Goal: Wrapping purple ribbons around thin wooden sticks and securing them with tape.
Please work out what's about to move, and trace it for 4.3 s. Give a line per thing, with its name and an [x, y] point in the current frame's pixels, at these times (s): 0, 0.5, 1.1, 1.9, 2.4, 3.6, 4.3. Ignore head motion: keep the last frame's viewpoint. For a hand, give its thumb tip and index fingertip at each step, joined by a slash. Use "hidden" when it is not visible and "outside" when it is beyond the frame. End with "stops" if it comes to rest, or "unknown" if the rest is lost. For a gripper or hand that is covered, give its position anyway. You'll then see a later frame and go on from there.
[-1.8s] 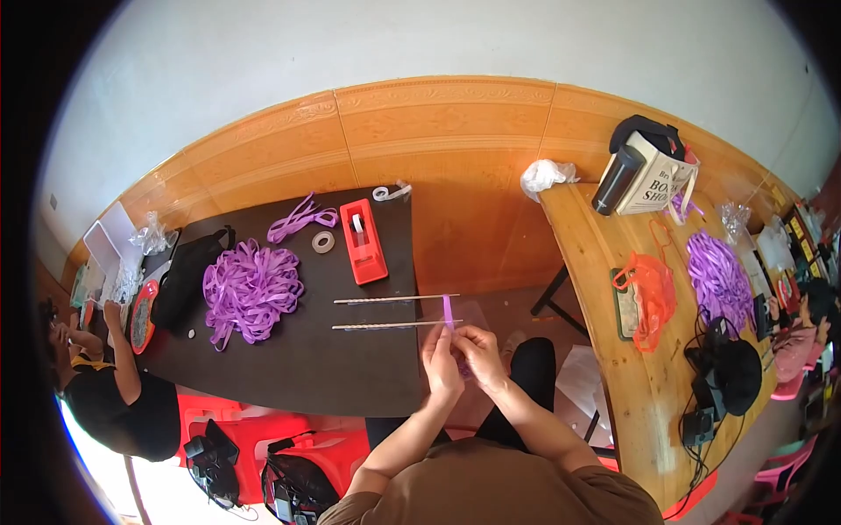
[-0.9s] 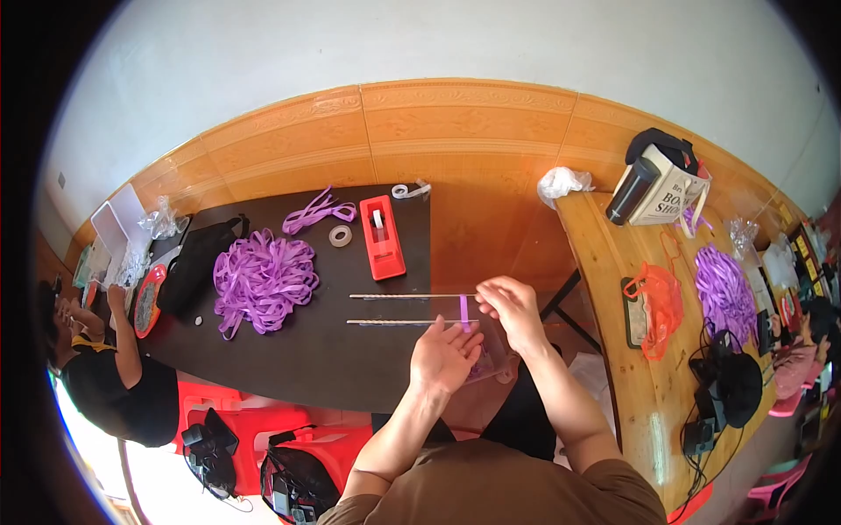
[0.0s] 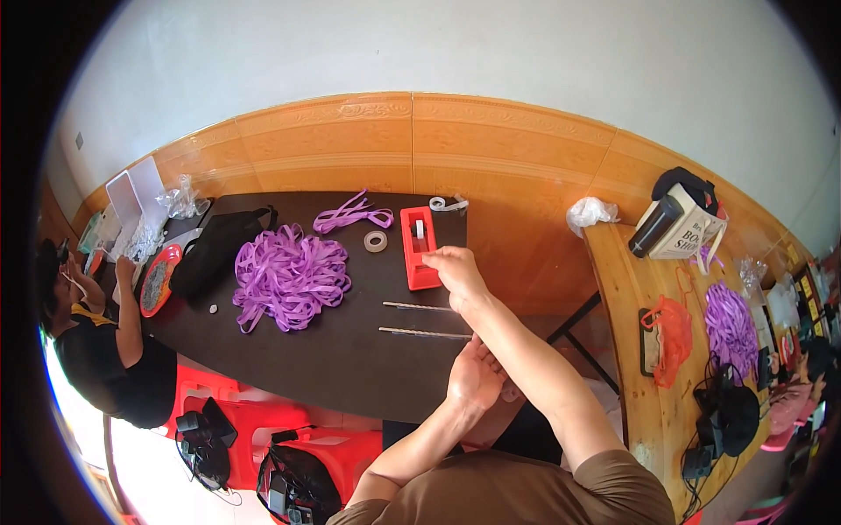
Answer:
left hand: [475, 337]/[496, 331] [478, 340]/[498, 332] [478, 335]/[497, 340] [477, 326]/[486, 339] [486, 320]/[489, 330] stops
right hand: [423, 255]/[424, 261] [429, 272]/[432, 283] [457, 276]/[457, 277] [498, 326]/[502, 329] [498, 325]/[505, 329] [509, 321]/[500, 327] [507, 320]/[488, 321]

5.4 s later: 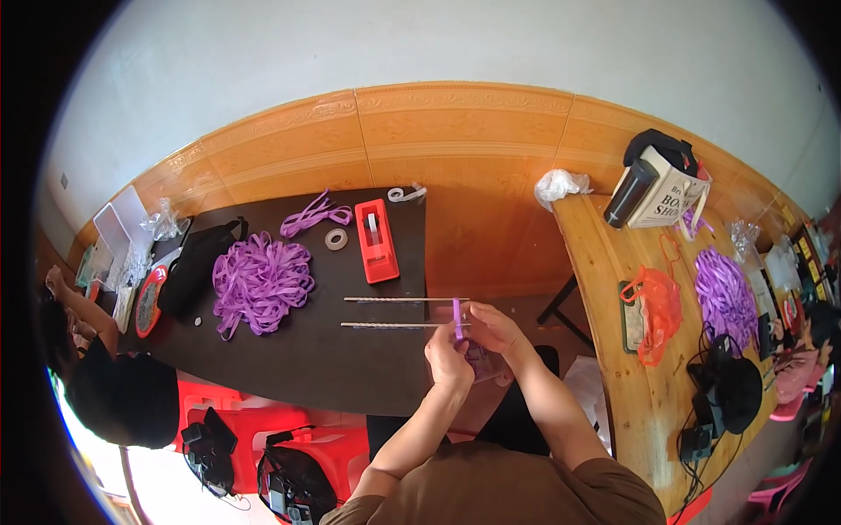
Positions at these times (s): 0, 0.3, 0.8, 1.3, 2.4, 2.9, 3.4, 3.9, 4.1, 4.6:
right hand: [472, 307]/[456, 307] [473, 313]/[469, 318] [463, 312]/[461, 316] [451, 313]/[449, 312] [451, 312]/[444, 314] [444, 317]/[448, 316] [463, 309]/[463, 313] [480, 303]/[474, 307] [481, 303]/[474, 310] [472, 295]/[459, 315]

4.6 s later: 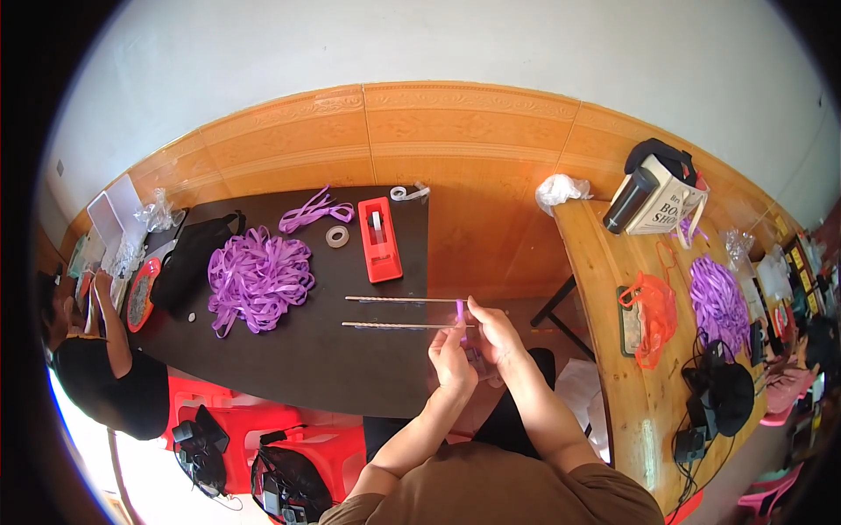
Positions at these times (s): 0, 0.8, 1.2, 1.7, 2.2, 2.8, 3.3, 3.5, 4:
purple ribbon: [460, 319] [465, 318] [502, 313] hidden hidden hidden hidden hidden hidden
purple ribbon: hidden hidden hidden hidden [258, 247] [394, 270] [486, 377] [494, 360] [469, 325]
left hand: [459, 323]/[457, 333] [499, 384]/[504, 378] [392, 394]/[403, 390] [307, 286]/[302, 282] [260, 209]/[265, 208] [426, 368]/[429, 356] [479, 380]/[488, 365] [488, 377]/[495, 374] [473, 341]/[476, 340]
right hand: [474, 297]/[460, 316] [461, 308]/[463, 296] [499, 302]/[501, 297] [489, 331]/[494, 326] [522, 313]/[523, 309] [500, 358]/[502, 328] [512, 367]/[508, 357] [507, 339]/[502, 331] [465, 294]/[459, 288]

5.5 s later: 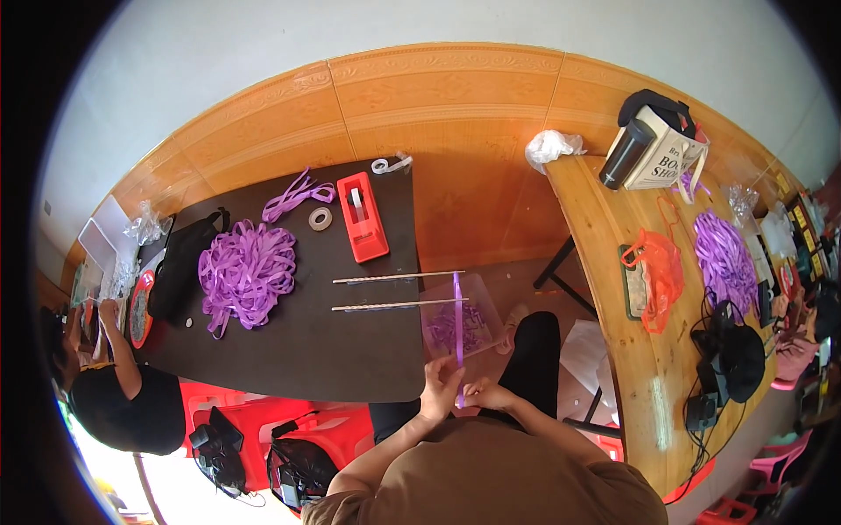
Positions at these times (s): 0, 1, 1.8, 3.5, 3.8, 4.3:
purple ribbon: [459, 335] [459, 327] [463, 325] [458, 299] [459, 301] [459, 308]
left hand: [459, 370]/[452, 359] [463, 354]/[475, 353] [472, 377]/[483, 373] [460, 304]/[465, 300] stops
right hand: [460, 403]/[459, 405] [471, 329]/[459, 315] [460, 336]/[457, 325] [481, 330]/[478, 327] [468, 338]/[469, 327] [465, 363]/[462, 359]

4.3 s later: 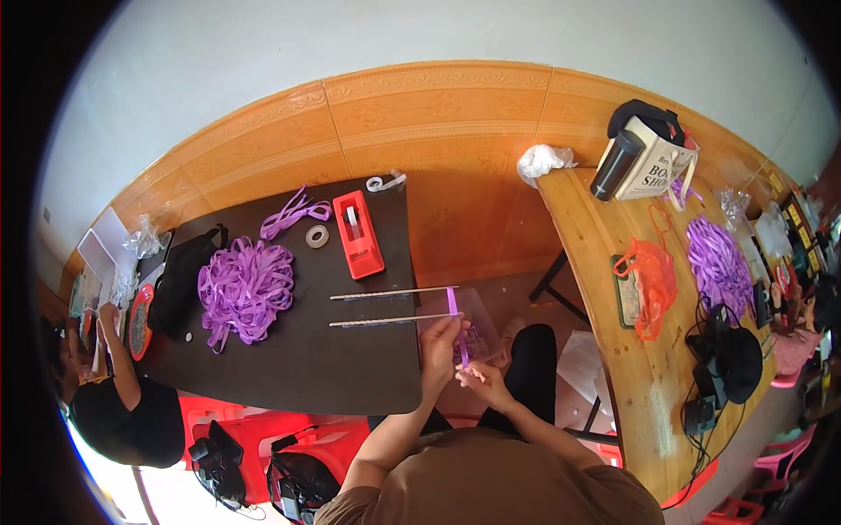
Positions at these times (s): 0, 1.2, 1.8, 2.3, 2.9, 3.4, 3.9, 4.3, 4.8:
purple ribbon: [457, 322] [460, 323] [463, 301] [455, 285] [453, 301] stops
left hand: [458, 321]/[464, 314] [460, 362]/[469, 367] [456, 340]/[466, 339] [451, 296]/[444, 283] [453, 306]/[457, 298] [448, 313]/[462, 307] [445, 320]/[458, 312] [444, 319]/[460, 316] [433, 314]/[466, 310]
right hand: [464, 376]/[461, 371] [471, 356]/[458, 341] [460, 292]/[458, 291] [445, 272]/[451, 277] [469, 316]/[463, 309] [458, 325]/[453, 325] [456, 325]/[451, 332] [459, 325]/[452, 333] [465, 322]/[459, 332]

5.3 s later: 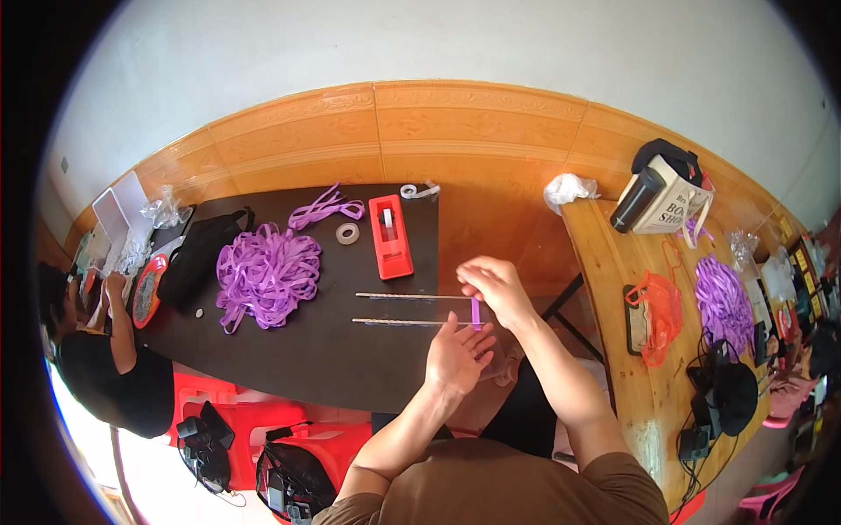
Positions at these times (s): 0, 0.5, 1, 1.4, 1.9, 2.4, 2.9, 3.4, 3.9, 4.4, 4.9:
purple ribbon: [476, 312] [475, 308] [474, 302] [475, 309] [475, 317] [477, 327] [479, 329] [480, 329] [481, 329] [475, 313] [476, 320]
strip of clear tape: hidden [393, 231] [395, 248] [398, 249] [415, 255] [414, 265] [407, 252] [407, 277] [431, 276] hidden hidden
left hand: [449, 316]/[478, 326] [455, 317]/[485, 319] [457, 324]/[481, 315] [458, 324]/[481, 320] [458, 321]/[479, 324] [464, 326]/[480, 326] stops
right hand: [461, 271]/[457, 275] [391, 236]/[396, 247] [399, 262]/[401, 269] [404, 264]/[410, 271] [435, 278]/[432, 281] [427, 288]/[428, 295] [420, 269]/[414, 273] [413, 293]/[423, 298] [449, 297]/[449, 306] [485, 302]/[486, 311] [434, 282]/[438, 286]

